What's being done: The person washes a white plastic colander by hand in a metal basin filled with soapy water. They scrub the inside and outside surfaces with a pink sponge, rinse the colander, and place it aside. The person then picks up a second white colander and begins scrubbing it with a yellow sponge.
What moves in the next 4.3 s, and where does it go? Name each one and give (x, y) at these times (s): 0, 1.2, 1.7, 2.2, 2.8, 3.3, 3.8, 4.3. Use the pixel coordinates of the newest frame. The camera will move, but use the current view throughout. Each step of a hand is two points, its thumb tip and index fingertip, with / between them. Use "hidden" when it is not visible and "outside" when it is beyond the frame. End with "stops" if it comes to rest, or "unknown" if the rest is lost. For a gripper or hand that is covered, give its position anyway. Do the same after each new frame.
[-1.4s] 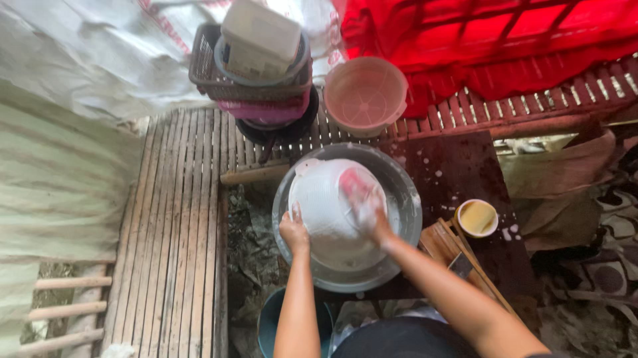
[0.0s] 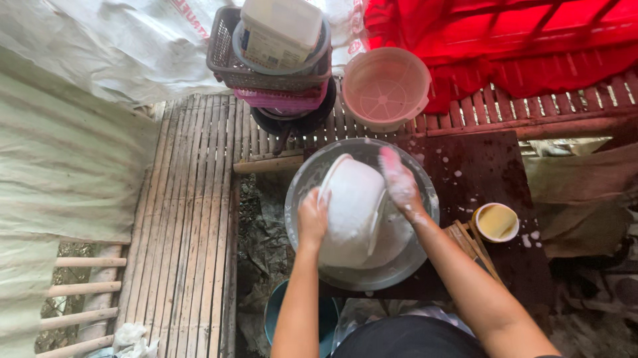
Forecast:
white plastic colander: (351, 209) (349, 200) (342, 206) (344, 198) (346, 204) (346, 207) (347, 202) (346, 199)
pink sponge: (390, 162) (335, 179) (397, 199) (370, 174) (356, 159) (384, 165) (392, 205) (371, 169)
left hand: (327, 190)/(327, 190) (313, 164)/(322, 186) (310, 166)/(310, 175) (307, 172)/(307, 176) (313, 175)/(313, 178) (313, 176)/(301, 171) (327, 208)/(326, 201) (305, 165)/(320, 167)
right hand: (385, 173)/(383, 164) (343, 193)/(349, 178) (386, 202)/(388, 197) (370, 197)/(369, 181) (360, 181)/(360, 165) (378, 176)/(386, 159) (383, 212)/(389, 202) (368, 199)/(367, 183)

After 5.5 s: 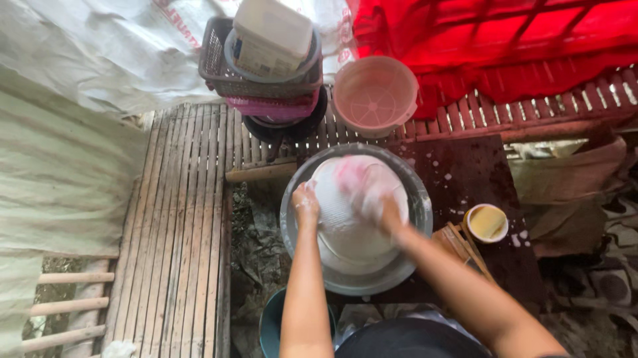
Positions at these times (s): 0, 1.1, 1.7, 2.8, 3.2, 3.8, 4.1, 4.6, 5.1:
white plastic colander: (352, 206) (349, 213) (345, 216) (334, 212) (326, 220) (331, 207) stops
pink sponge: (351, 174) (353, 191) (379, 181) (396, 199) (382, 204) (347, 180) (355, 167) (343, 222) (363, 200)
left hand: (313, 181)/(312, 185) (303, 196)/(303, 197) (302, 221)/(301, 227) (301, 205)/(295, 202) (278, 205)/(281, 216) (293, 181)/(289, 189) stops
right hand: (354, 200)/(353, 187) (355, 211)/(355, 192) (376, 196)/(382, 180) (389, 194)/(396, 191) (374, 202)/(377, 199) (350, 194)/(350, 177) (351, 182)/(352, 165) (350, 232)/(344, 210) (360, 221)/(368, 194)

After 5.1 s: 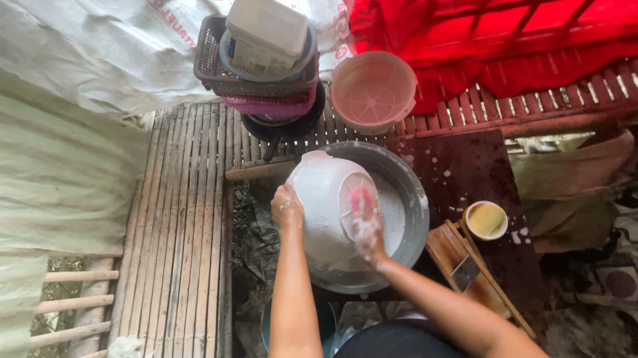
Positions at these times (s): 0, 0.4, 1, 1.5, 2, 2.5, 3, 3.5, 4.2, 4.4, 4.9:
pink sponge: (360, 200) (358, 209) (345, 189) (389, 202) (353, 185) (342, 196) (374, 195) (385, 212) (344, 160) (336, 211) (360, 187)
left hand: (288, 184)/(290, 189) (288, 185)/(289, 195) (285, 193)/(288, 203) (291, 227)/(289, 231) (293, 183)/(295, 185) (291, 180)/(291, 185) (295, 179)/(289, 177) (299, 207)/(301, 208) (296, 175)/(295, 181) (294, 178)/(291, 185) (280, 186)/(281, 197)
right hand: (357, 221)/(364, 194) (360, 217)/(362, 193) (344, 216)/(352, 193) (389, 200)/(398, 203) (349, 198)/(350, 178) (345, 207)/(347, 187) (370, 209)/(374, 189) (377, 214)/(379, 212) (343, 181)/(340, 167) (336, 225)/(333, 205) (353, 200)/(357, 184)

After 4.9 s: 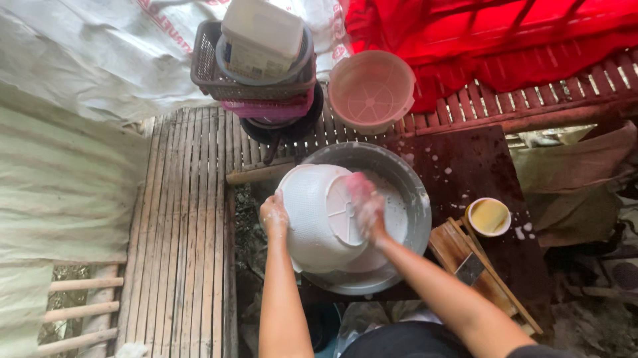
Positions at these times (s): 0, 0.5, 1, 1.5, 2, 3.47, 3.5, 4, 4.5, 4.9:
white plastic colander: (322, 217) (330, 207) (340, 219) (332, 213) (331, 194) (346, 198) (345, 195) stops
pink sponge: (358, 186) (374, 168) (386, 172) (398, 178) (361, 200) (318, 224) (318, 225) (337, 223) (334, 224) (349, 223)
left hand: (278, 189)/(280, 199) (291, 189)/(291, 195) (304, 230)/(274, 226) (285, 223)/(272, 220) (309, 207)/(305, 198) (317, 228)/(302, 220) (314, 226)/(299, 216) (314, 212)/(303, 187) (310, 209)/(301, 182) (303, 198)/(300, 173)
right hand: (351, 199)/(355, 184) (369, 178)/(368, 171) (385, 203)/(379, 199) (391, 190)/(408, 177) (358, 216)/(361, 211) (327, 235)/(318, 223) (324, 237)/(315, 225) (341, 234)/(336, 226) (335, 227)/(331, 226) (330, 237)/(328, 235)

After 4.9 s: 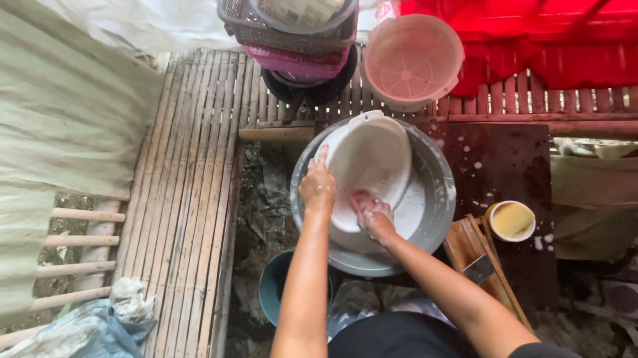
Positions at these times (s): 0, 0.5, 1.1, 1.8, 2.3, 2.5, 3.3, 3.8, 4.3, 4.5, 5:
white plastic colander: (365, 171) (366, 178) (363, 189) (364, 177) (358, 183) (362, 181) (363, 178) (364, 180) (360, 172) (357, 174) (365, 175)
pink sponge: (362, 202) (339, 145) (376, 175) (341, 205) (351, 205) (351, 206) (350, 213) (373, 183) (366, 192) (364, 196) (362, 202)
left hand: (321, 170)/(323, 143) (323, 186)/(321, 152) (323, 168)/(326, 146) (333, 210)/(308, 191) (323, 192)/(325, 162) (333, 181)/(341, 154) (327, 178)/(337, 150) (334, 183)/(307, 156) (336, 181)/(346, 153) (334, 173)/(344, 145) (342, 175)/(358, 148)
right hand: (340, 213)/(338, 210) (342, 161)/(348, 135) (379, 196)/(373, 180) (336, 214)/(330, 202) (353, 220)/(350, 216) (335, 229)/(330, 229) (344, 214)/(337, 208) (377, 195)/(376, 180) (340, 226)/(334, 220) (374, 209)/(371, 205) (359, 213)/(352, 206)

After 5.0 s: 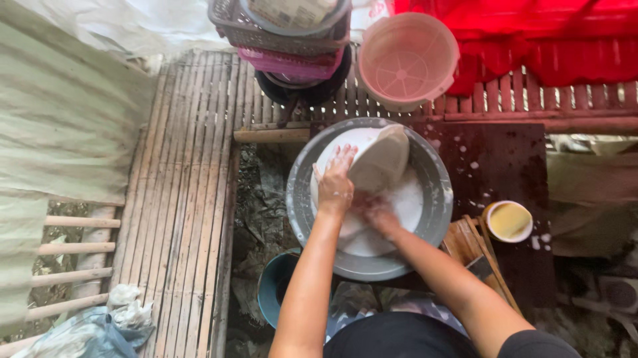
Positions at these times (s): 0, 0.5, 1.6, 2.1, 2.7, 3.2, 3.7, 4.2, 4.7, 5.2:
white plastic colander: (364, 175) (358, 173) (372, 188) (371, 192) (366, 189) (373, 192) (363, 186) (371, 193) (374, 193) (372, 186)
pink sponge: (362, 201) (353, 207) (347, 195) (356, 176) (344, 189) (350, 186) (337, 216) (347, 173) (344, 184) (352, 187)
left hand: (341, 175)/(356, 147) (337, 172)/(350, 145) (323, 207)/(315, 189) (324, 214)/(317, 197) (320, 211)/(310, 197) (324, 216)/(313, 201) (320, 198)/(313, 169) (328, 202)/(327, 171) (330, 194)/(326, 167) (324, 193)/(322, 162)
right hand: (359, 212)/(352, 205) (353, 214)/(346, 208) (358, 195)/(355, 187) (354, 180)/(354, 170) (354, 189)/(346, 183) (350, 194)/(351, 184) (343, 226)/(341, 209) (356, 176)/(351, 176) (351, 186)/(349, 179) (361, 189)/(360, 181)

